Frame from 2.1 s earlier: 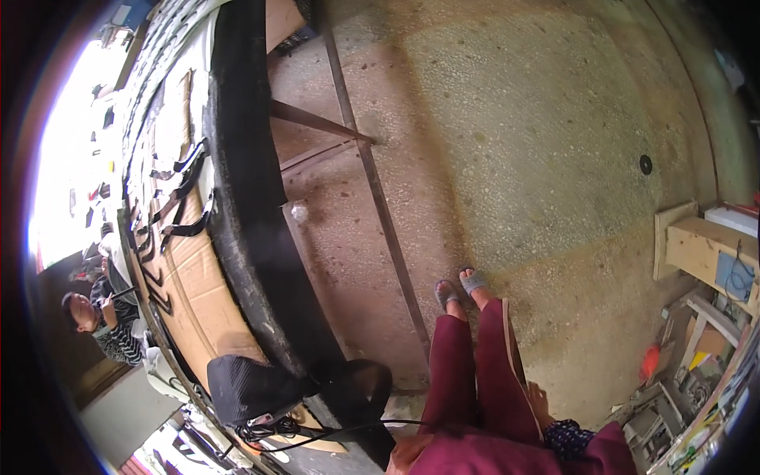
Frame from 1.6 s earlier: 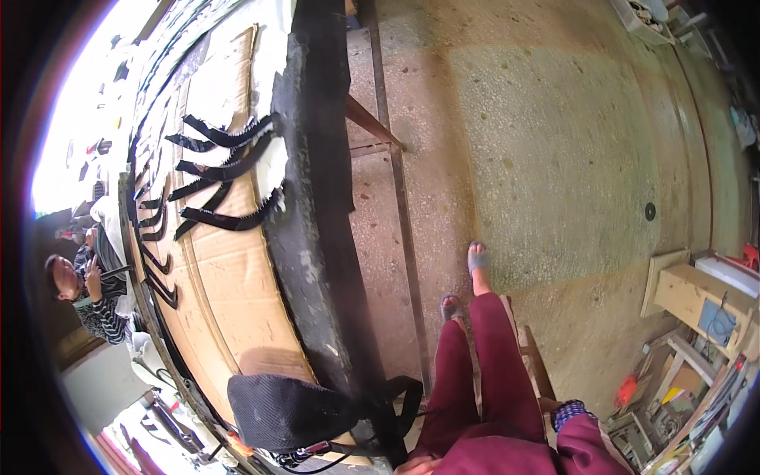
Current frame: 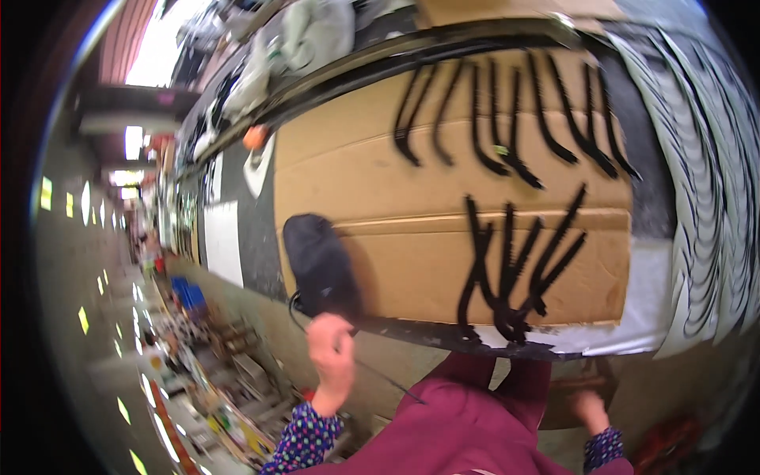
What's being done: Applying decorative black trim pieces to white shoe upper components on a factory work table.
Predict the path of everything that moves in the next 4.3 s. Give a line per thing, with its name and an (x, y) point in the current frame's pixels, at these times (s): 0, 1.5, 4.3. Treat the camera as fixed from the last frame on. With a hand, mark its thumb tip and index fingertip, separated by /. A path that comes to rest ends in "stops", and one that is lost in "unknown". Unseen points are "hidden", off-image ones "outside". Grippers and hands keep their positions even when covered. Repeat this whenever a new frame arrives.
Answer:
black waist bag: (321, 267) (415, 236) (369, 213)
wooden stool: (577, 392) (480, 450) hidden
left hand: (346, 327)/(348, 321) (377, 249)/(353, 236) (459, 363)/(463, 356)
right hand: (580, 401)/(586, 400) (394, 256)/(388, 253) (653, 381)/(655, 376)

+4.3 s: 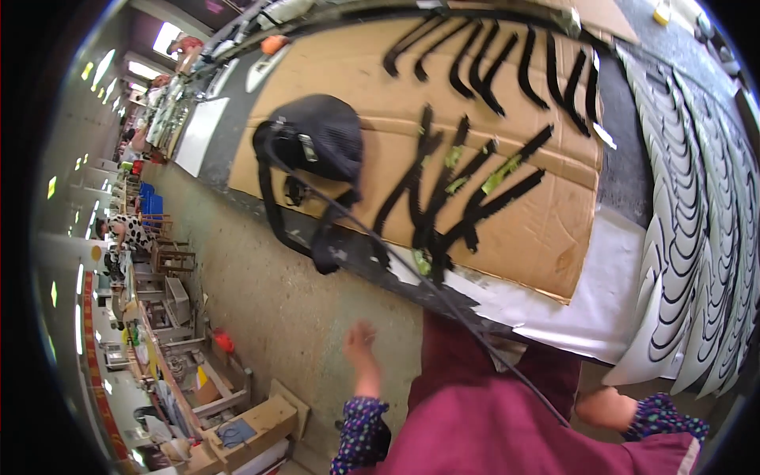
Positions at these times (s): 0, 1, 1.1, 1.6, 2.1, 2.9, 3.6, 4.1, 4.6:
black waist bag: (316, 140) (283, 126) (282, 118) hidden hidden hidden hidden hidden hidden
white shoe upper with black backing: hidden (645, 311) (645, 311) (645, 311) (645, 311) (645, 311) (657, 327) (555, 308) (546, 304)
left hand: (354, 330)/(362, 325) (297, 328)/(306, 319) (303, 320)/(312, 310) (516, 335)/(519, 333) (555, 323)/(554, 310) (605, 288)/(598, 274) (650, 323)/(667, 290) (548, 320)/(523, 292) (536, 321)/(513, 274)
right hand: (579, 410)/(581, 405) (253, 118)/(259, 111) (260, 95)/(269, 85) unknown

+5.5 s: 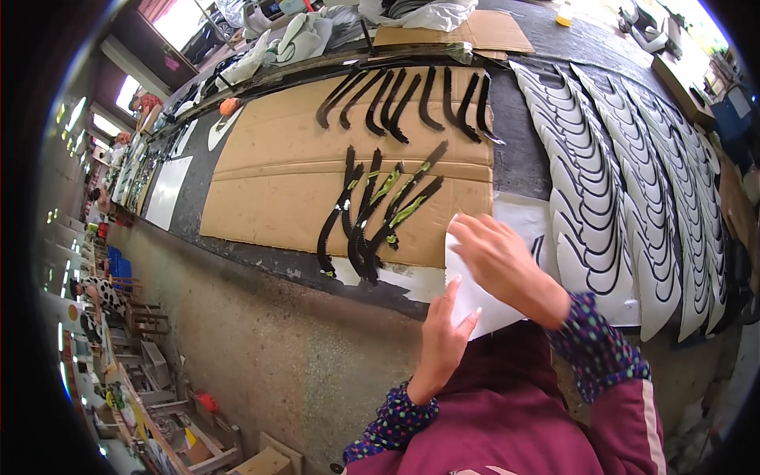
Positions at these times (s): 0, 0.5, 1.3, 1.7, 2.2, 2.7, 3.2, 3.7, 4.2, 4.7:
white shoe upper with black backing: (484, 297) (482, 296) (453, 293) (451, 271) (467, 301) (523, 278) (552, 270) (546, 263) (539, 266) (533, 246)
curved black trim strip: (406, 211) (395, 224) (558, 272) (465, 276) (411, 257) (443, 268) (453, 272) (456, 272) (450, 272) (397, 240)
left hand: (477, 311)/(456, 278) (469, 316)/(448, 281) (524, 322)/(527, 281) (475, 276)/(491, 275) (420, 267)/(417, 264) (454, 269)/(442, 263) (443, 270)/(446, 251) (434, 266)/(442, 244) (434, 266)/(441, 247) (393, 243)/(394, 220)
right hand: (462, 251)/(457, 232) (420, 210)/(411, 205) (559, 279)/(565, 251) (507, 308)/(508, 286) (505, 300)/(532, 265) (576, 305)/(592, 283) (494, 293)/(497, 282) (485, 276)/(490, 254) (482, 272)/(483, 261) (480, 266)/(482, 229)

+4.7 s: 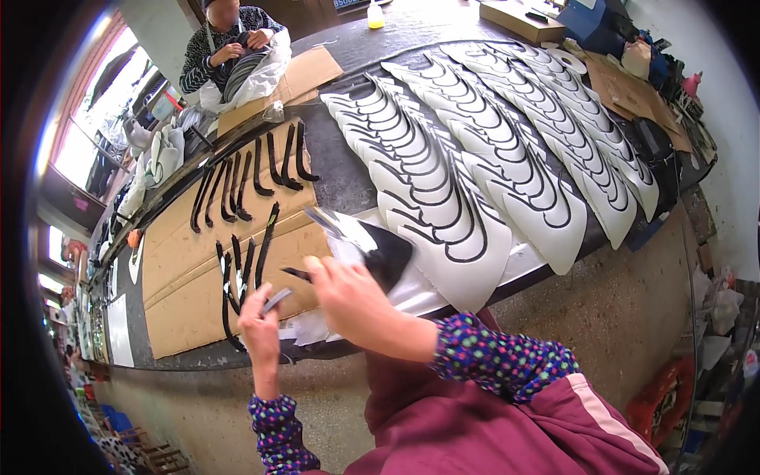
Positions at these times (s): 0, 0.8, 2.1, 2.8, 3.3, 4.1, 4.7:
white shoe upper with black backing: (374, 252) (362, 277) (362, 277) (362, 277) (362, 277) (362, 277) (368, 284)
curved black trim strip: (275, 299) (257, 323) (257, 323) (257, 323) (257, 323) hidden hidden
small stack of white shoe uppers: (449, 232) (443, 233) (443, 229) (383, 148) (159, 300) (187, 327) (183, 323)
left hand: (274, 303)/(265, 284) (390, 192)/(366, 181) (422, 215)/(402, 170) (351, 132)/(314, 77) (135, 318)/(120, 296) (168, 316)/(152, 297) (437, 281)/(436, 247)
right hand: (330, 293)/(313, 262) (398, 293)/(399, 258) (480, 290)/(483, 266) (450, 276)/(442, 261) (409, 279)/(393, 271) (443, 254)/(424, 239) (488, 235)/(486, 219)

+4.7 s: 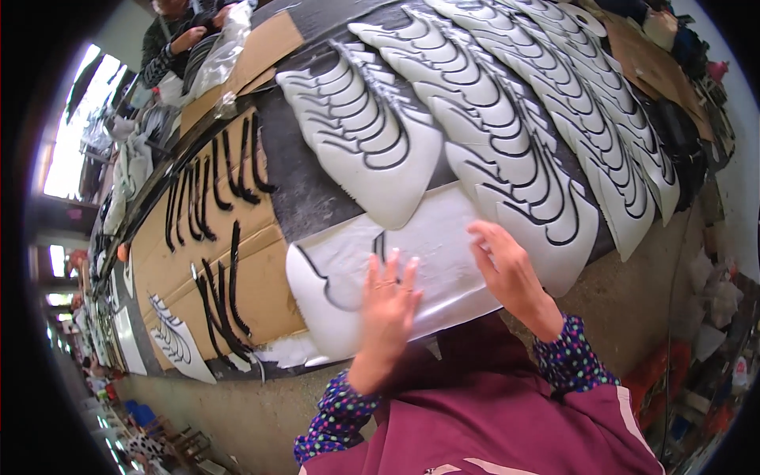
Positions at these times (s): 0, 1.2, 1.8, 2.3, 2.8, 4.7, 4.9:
white shoe upper with black backing: (338, 306) (491, 245) (438, 230) (460, 220) (446, 224) (429, 231) (430, 233)
curved black trim strip: hidden (238, 295) (332, 303) (354, 290) (308, 301) (312, 323) (312, 323)
left hand: (416, 295)/(413, 261) (243, 299)/(232, 304) (314, 310)/(319, 292) (339, 291)/(345, 284) (347, 308)/(354, 285) (351, 327)/(356, 317) (351, 327)/(356, 316)
right hand: (474, 251)/(472, 232) (533, 271)/(528, 244) (414, 289)/(417, 273) (426, 300)/(434, 284) (406, 298)/(403, 281) (402, 321)/(391, 307) (403, 320)/(391, 305)

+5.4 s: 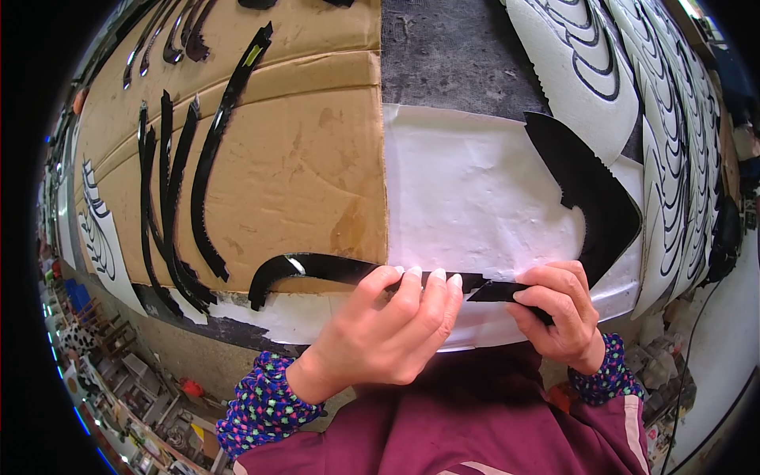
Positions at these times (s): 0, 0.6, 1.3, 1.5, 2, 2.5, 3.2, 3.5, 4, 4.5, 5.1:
white shoe upper with black backing: (600, 208) (608, 217) (607, 243) stops
curved black trim strip: (347, 271) (362, 272) stops
left hand: (433, 302)/(450, 287) (496, 320)/(497, 286) (499, 299)/(488, 299) (486, 288)/(468, 298) (507, 316)/(483, 318) (411, 335)/(387, 340) (496, 316)/(490, 305) (488, 304)/(488, 316) (482, 298)/(480, 315) (481, 292)/(479, 312) (491, 312)/(491, 330)
right hand: (509, 302)/(524, 290) (515, 304)/(537, 302) (508, 324)/(533, 328) (514, 325)/(539, 329) (520, 324)/(545, 319) (526, 318)/(548, 292) (512, 319)/(534, 301) (513, 323)/(534, 295) (512, 321)/(532, 289) (516, 321)/(535, 285) (512, 321)/(534, 281)

